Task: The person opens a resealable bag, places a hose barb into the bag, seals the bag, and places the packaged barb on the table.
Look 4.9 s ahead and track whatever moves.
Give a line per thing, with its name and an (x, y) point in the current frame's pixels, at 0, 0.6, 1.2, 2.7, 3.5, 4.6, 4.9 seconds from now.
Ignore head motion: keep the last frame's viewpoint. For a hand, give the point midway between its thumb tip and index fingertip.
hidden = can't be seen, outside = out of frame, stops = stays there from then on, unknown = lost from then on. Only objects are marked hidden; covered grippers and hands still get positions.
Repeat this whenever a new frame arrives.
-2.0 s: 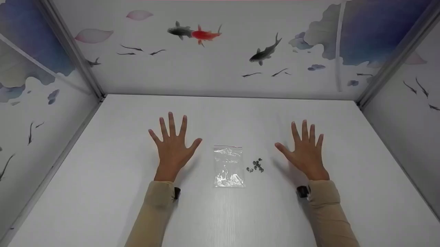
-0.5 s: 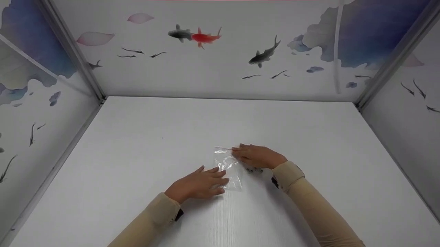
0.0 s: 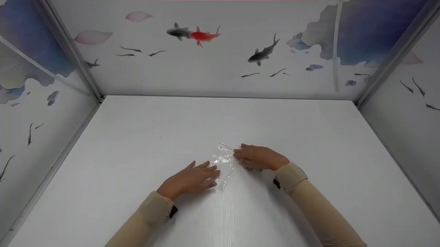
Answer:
clear resealable plastic bag: (223, 165) (220, 159) (219, 158) (211, 157) stops
left hand: (221, 177) (214, 166) (215, 163) (236, 161) (237, 160) (234, 161) (233, 160)
right hand: (240, 158) (241, 167) (240, 175) (240, 157) stops

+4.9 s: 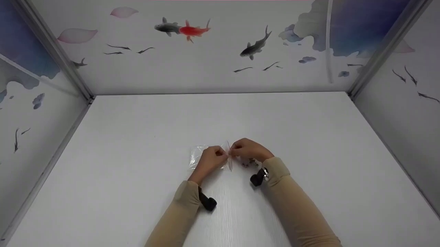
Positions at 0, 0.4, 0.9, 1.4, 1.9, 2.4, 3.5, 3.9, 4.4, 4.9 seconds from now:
clear resealable plastic bag: (206, 156) (207, 156) (226, 157) stops
left hand: (229, 157) (230, 153) (227, 149) (224, 152) (219, 156) (220, 157) (235, 154) stops
right hand: (234, 154) (235, 154) (239, 152) (242, 152) (243, 154) (243, 154) (241, 155) (241, 155) (248, 151) (258, 154)

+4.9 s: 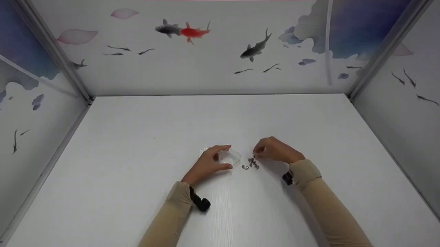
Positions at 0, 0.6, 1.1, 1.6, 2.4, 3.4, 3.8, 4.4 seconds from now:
small dark metal fitting: (255, 157) (254, 158) (254, 157) (252, 155) (240, 152) (227, 162) stops
right hand: (258, 156) (257, 159) (257, 158) (256, 156) (245, 154) (244, 155) (252, 157) (255, 160)

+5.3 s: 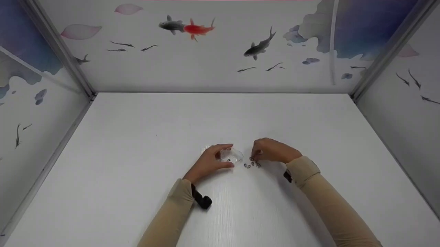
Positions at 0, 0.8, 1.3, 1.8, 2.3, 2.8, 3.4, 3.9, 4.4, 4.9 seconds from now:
small dark metal fitting: (254, 158) (254, 157) (251, 154) (246, 152) (240, 152) (233, 160) stops
right hand: (255, 160) (257, 159) (255, 156) (250, 153) (244, 154) (242, 154) (249, 155) (253, 159) stops

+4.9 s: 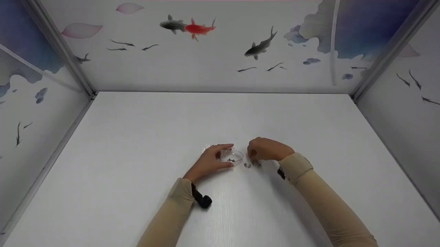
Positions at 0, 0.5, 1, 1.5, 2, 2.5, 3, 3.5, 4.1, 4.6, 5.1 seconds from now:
small dark metal fitting: (251, 158) (250, 158) (246, 154) (241, 152) (237, 158) hidden hidden hidden hidden hidden hidden
right hand: (254, 159) (253, 158) (249, 155) (244, 154) (242, 154) (247, 154) (253, 156) stops

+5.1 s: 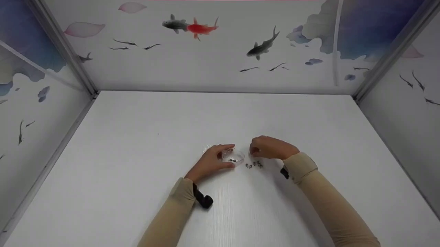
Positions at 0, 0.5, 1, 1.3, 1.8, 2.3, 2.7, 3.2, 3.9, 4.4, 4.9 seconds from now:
small dark metal fitting: (252, 155) (248, 152) (243, 151) (240, 151) (237, 157) stops
small dark metal fitting: (254, 163) (254, 163) (254, 163) (254, 163) (254, 163) (254, 163) (254, 163) (253, 162) (252, 162) (252, 160) (249, 155)
right hand: (255, 156) (252, 154) (247, 152) (244, 153) (243, 153) (248, 157) (253, 160) (254, 163) (254, 162) (255, 160) (253, 156)

